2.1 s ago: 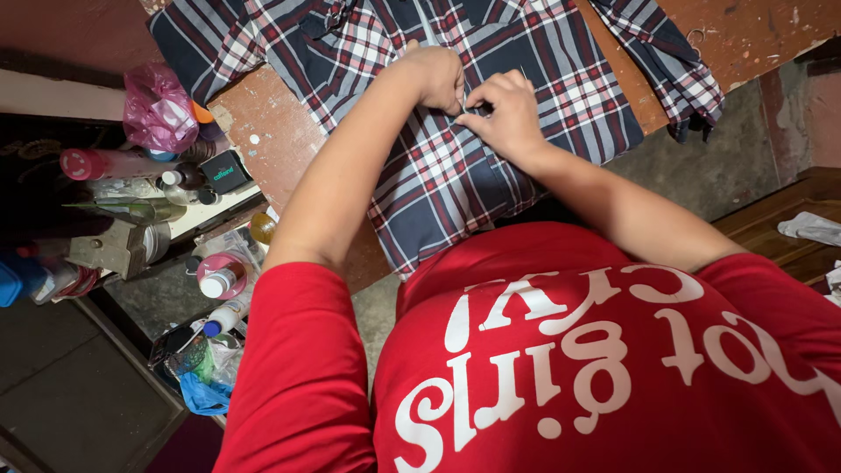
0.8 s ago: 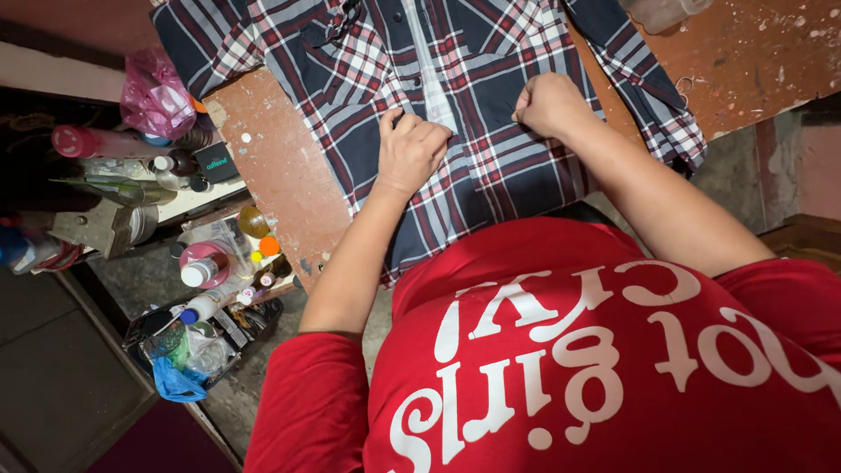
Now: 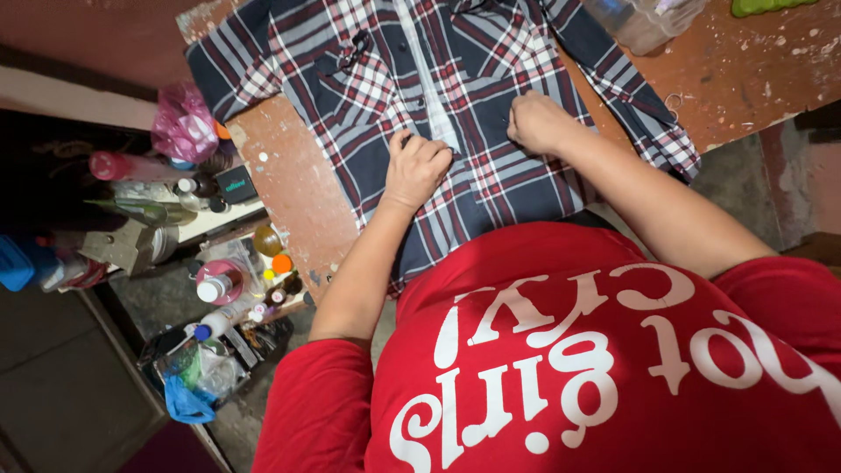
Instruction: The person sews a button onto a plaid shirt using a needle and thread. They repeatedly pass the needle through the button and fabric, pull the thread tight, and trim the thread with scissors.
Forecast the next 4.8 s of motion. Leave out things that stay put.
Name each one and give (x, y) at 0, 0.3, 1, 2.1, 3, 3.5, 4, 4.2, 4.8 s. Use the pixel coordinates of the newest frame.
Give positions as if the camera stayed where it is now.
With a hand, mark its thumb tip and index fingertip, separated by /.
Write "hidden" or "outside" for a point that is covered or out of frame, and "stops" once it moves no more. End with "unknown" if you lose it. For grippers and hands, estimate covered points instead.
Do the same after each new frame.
threaded sewing needle: (510, 131) (520, 119) (460, 142) stops
left hand: (446, 155)/(446, 156) (445, 154)/(446, 156) (449, 156)/(450, 158) (450, 151)/(449, 148) (451, 127)/(459, 109) (400, 197)/(392, 187) (379, 219)/(378, 204) (386, 223)/(385, 208) (423, 173)/(422, 169)
right hand: (511, 124)/(518, 123) (525, 123)/(528, 116) (474, 140)/(462, 139) (462, 139)/(457, 138) (460, 134)/(459, 132) (463, 136)/(462, 135) (462, 136)/(462, 135) stops

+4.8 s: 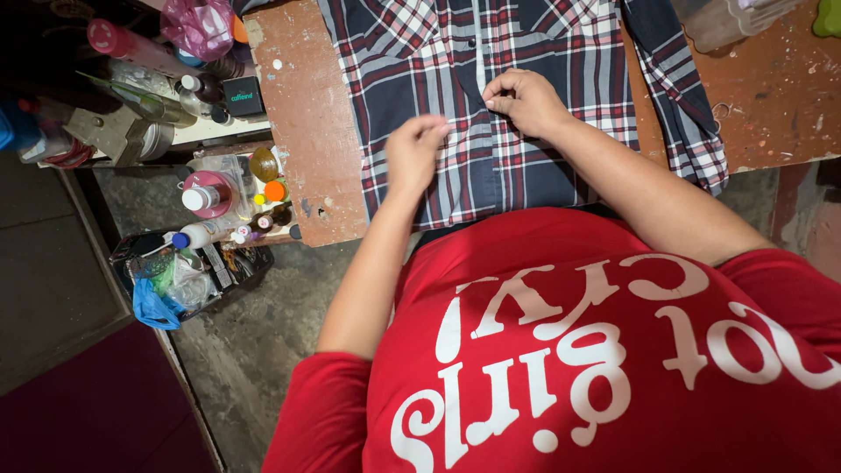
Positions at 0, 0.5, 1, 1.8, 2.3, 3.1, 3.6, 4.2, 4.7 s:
left hand: (444, 131)/(443, 127) (473, 101)/(474, 93) (475, 100)/(476, 91) (475, 100)/(477, 92) (476, 100)/(479, 91) (477, 101)/(480, 92) (477, 103)/(476, 90) stops

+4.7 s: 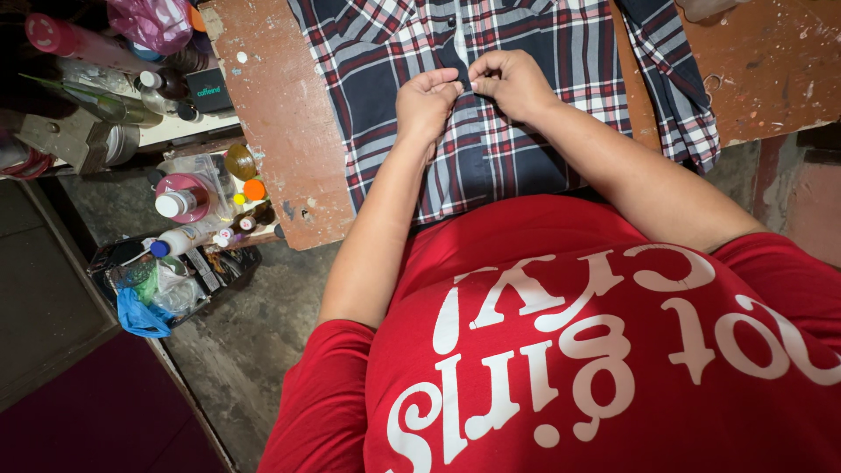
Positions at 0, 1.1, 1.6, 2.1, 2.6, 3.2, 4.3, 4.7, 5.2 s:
threaded sewing needle: (469, 83) (469, 90) (468, 86) (460, 88) (465, 80) (467, 34) (472, 48) (496, 52) (493, 49)
left hand: (460, 85)/(457, 73) (461, 88)/(456, 74) (457, 99)/(454, 97) (461, 96)/(455, 89) (468, 100)/(464, 100) (465, 98)/(462, 101) (467, 111)/(463, 103) (481, 128)/(480, 125) (455, 92)/(464, 86)
right hand: (469, 84)/(468, 80) (474, 81)/(487, 72) (474, 77)/(493, 67) (467, 79)/(488, 70) (473, 85)/(470, 74) (469, 43)/(473, 47) (475, 67)/(487, 60) (504, 52)/(507, 47) (496, 49)/(496, 44)

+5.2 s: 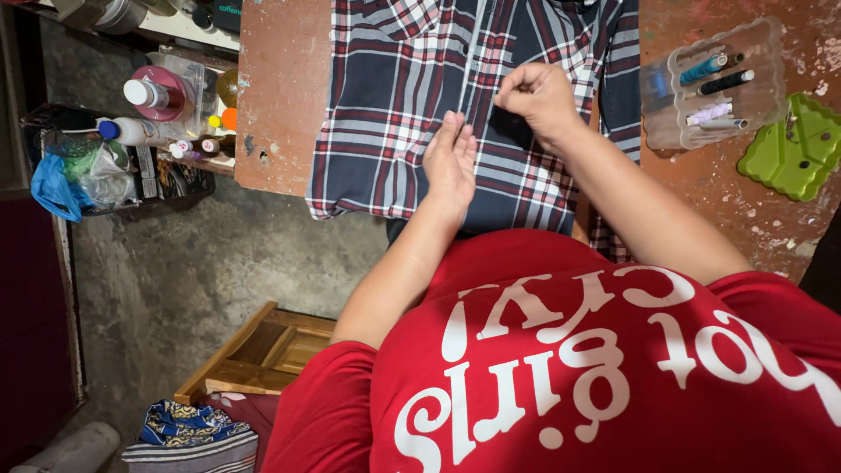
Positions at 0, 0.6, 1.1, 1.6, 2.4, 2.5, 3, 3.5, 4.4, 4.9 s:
threaded sewing needle: (495, 96) (486, 85) (473, 111) (466, 118) (466, 111) (464, 112) (458, 117) (457, 112) (456, 101) (458, 100)
right hand: (498, 97)/(500, 93) (494, 81)/(496, 85) (480, 104)/(480, 106) (471, 115)/(473, 114) (472, 108)/(476, 107) (468, 110)/(472, 109) (460, 113)/(465, 114) (459, 108)/(464, 112) (461, 95)/(466, 95) (462, 100)/(457, 96)

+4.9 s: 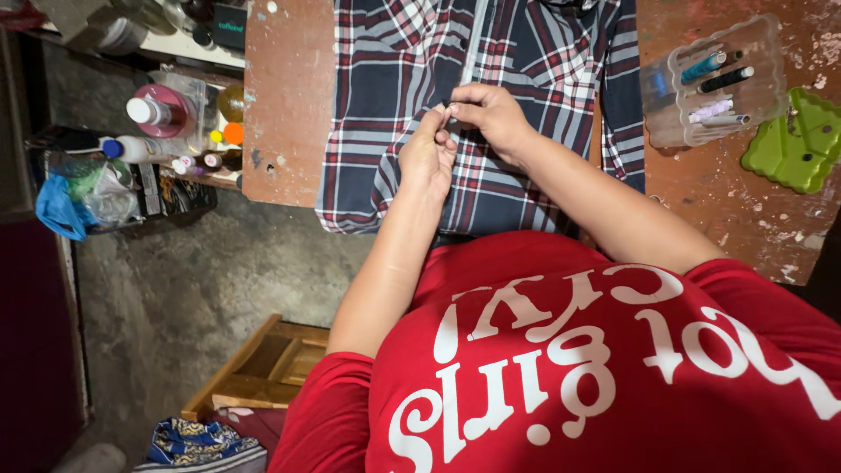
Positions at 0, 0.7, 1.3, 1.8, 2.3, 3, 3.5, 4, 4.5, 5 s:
threaded sewing needle: (449, 106) (466, 103) (513, 72) (472, 106) (469, 96) (474, 84) stops
small dark button: hidden (456, 104) (466, 107) (462, 108) (471, 115) (470, 108) (463, 110) (456, 113) hidden hidden
left hand: (439, 108)/(444, 110) (449, 107)/(454, 111) (459, 113)/(464, 112) (454, 115)/(462, 111) (469, 125)/(479, 126) (469, 107)/(461, 102) (476, 112)/(471, 101) (469, 112)/(462, 101) (471, 122)/(461, 105) (462, 120)/(462, 104)
right hand: (454, 106)/(449, 103) (470, 111)/(471, 105) (522, 75)/(521, 83) (479, 101)/(479, 99) (472, 97)/(475, 93) (478, 89)/(482, 86) stops

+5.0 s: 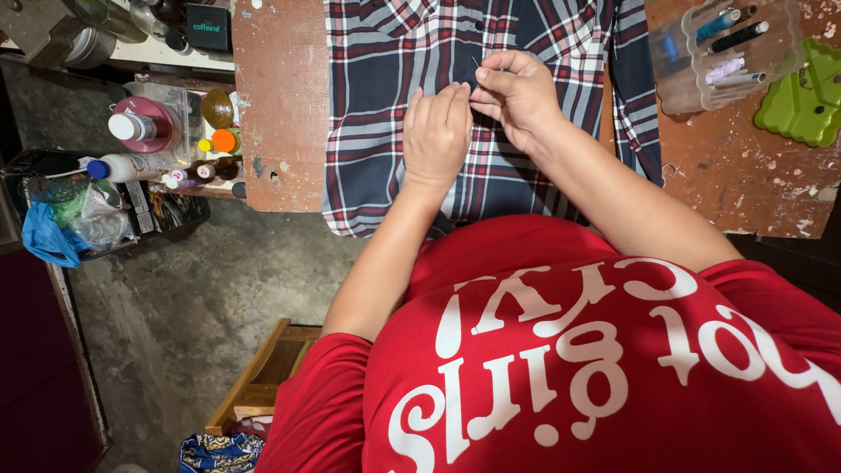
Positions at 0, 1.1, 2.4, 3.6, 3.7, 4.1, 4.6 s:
threaded sewing needle: (477, 63) (476, 67) (470, 98) stops
right hand: (480, 68)/(487, 65) (482, 74)/(480, 66) (474, 99)/(473, 96) stops

